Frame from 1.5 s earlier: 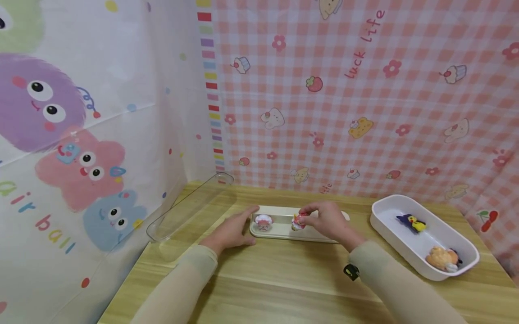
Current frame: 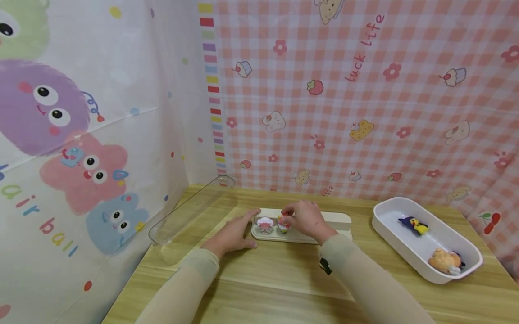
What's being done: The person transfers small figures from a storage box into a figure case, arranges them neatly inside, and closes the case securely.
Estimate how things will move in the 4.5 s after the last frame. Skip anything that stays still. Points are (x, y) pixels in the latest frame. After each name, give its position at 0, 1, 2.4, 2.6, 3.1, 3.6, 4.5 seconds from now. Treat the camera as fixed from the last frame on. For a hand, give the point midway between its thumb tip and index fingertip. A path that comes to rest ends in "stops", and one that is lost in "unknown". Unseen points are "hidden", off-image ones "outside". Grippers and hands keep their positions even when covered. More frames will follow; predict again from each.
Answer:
right hand: (279, 214) (278, 215) (318, 200) (332, 197) (355, 197) (380, 207) (401, 222)

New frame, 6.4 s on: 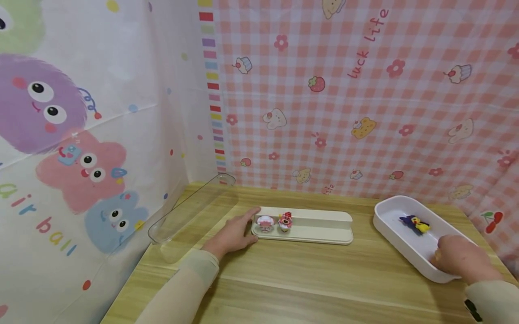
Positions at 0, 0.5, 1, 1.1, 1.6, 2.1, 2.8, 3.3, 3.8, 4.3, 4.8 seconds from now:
orange figure with white hat: hidden hidden (430, 253) (428, 252) (424, 247) (422, 244) (427, 237) (430, 238) (424, 243) (420, 234) (413, 237)

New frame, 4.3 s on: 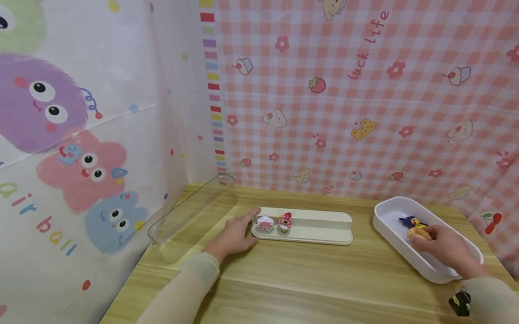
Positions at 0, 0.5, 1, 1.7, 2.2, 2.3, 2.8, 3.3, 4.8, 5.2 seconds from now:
orange figure with white hat: (419, 235) (413, 238) (413, 238) (408, 232) (407, 232) (408, 232) (405, 232) (410, 233) (387, 210) (363, 208)
right hand: (408, 233) (403, 236) (405, 228) (405, 225) (407, 225) (406, 224) (405, 224) (407, 222) (383, 200) (359, 199)

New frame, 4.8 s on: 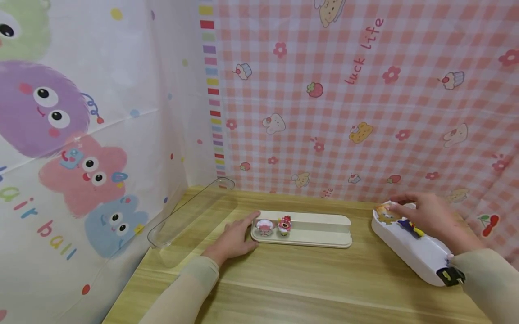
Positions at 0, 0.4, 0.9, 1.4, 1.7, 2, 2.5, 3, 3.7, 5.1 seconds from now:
orange figure with white hat: (385, 212) (362, 210) (334, 217) (318, 221) (313, 223) (309, 225) (306, 227) stops
right hand: (381, 202) (358, 202) (330, 206) (316, 211) (311, 213) (307, 216) (303, 218) (301, 219) (300, 218) (311, 218)

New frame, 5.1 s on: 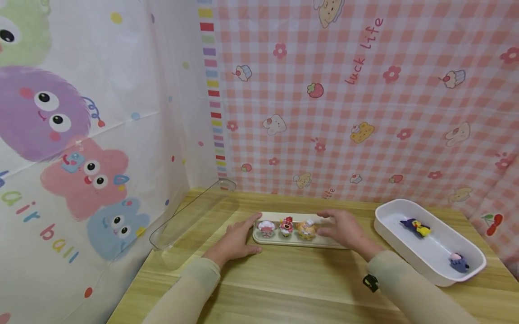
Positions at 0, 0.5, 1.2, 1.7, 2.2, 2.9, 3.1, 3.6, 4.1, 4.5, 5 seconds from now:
yellow figure with purple witch hat: (417, 228) (417, 228) (417, 228) (417, 228) (413, 226) (409, 225) (410, 227) (409, 232) (411, 240) (412, 241) (414, 231)
right hand: (313, 219) (334, 219) (392, 207) (403, 214) unknown

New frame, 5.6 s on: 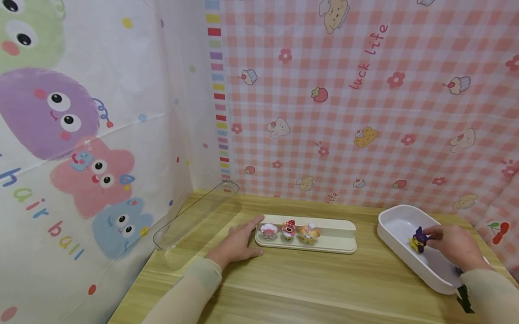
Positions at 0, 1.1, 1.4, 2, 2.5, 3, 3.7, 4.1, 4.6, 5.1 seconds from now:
yellow figure with purple witch hat: (418, 240) (410, 233) (400, 231) (405, 237) (407, 237) (411, 237) (419, 240) (424, 235) (426, 222) (403, 214)
right hand: (417, 235) (400, 230) (398, 232) (400, 233) (396, 235) (402, 236) (407, 236) (413, 229) (413, 220) (390, 212)

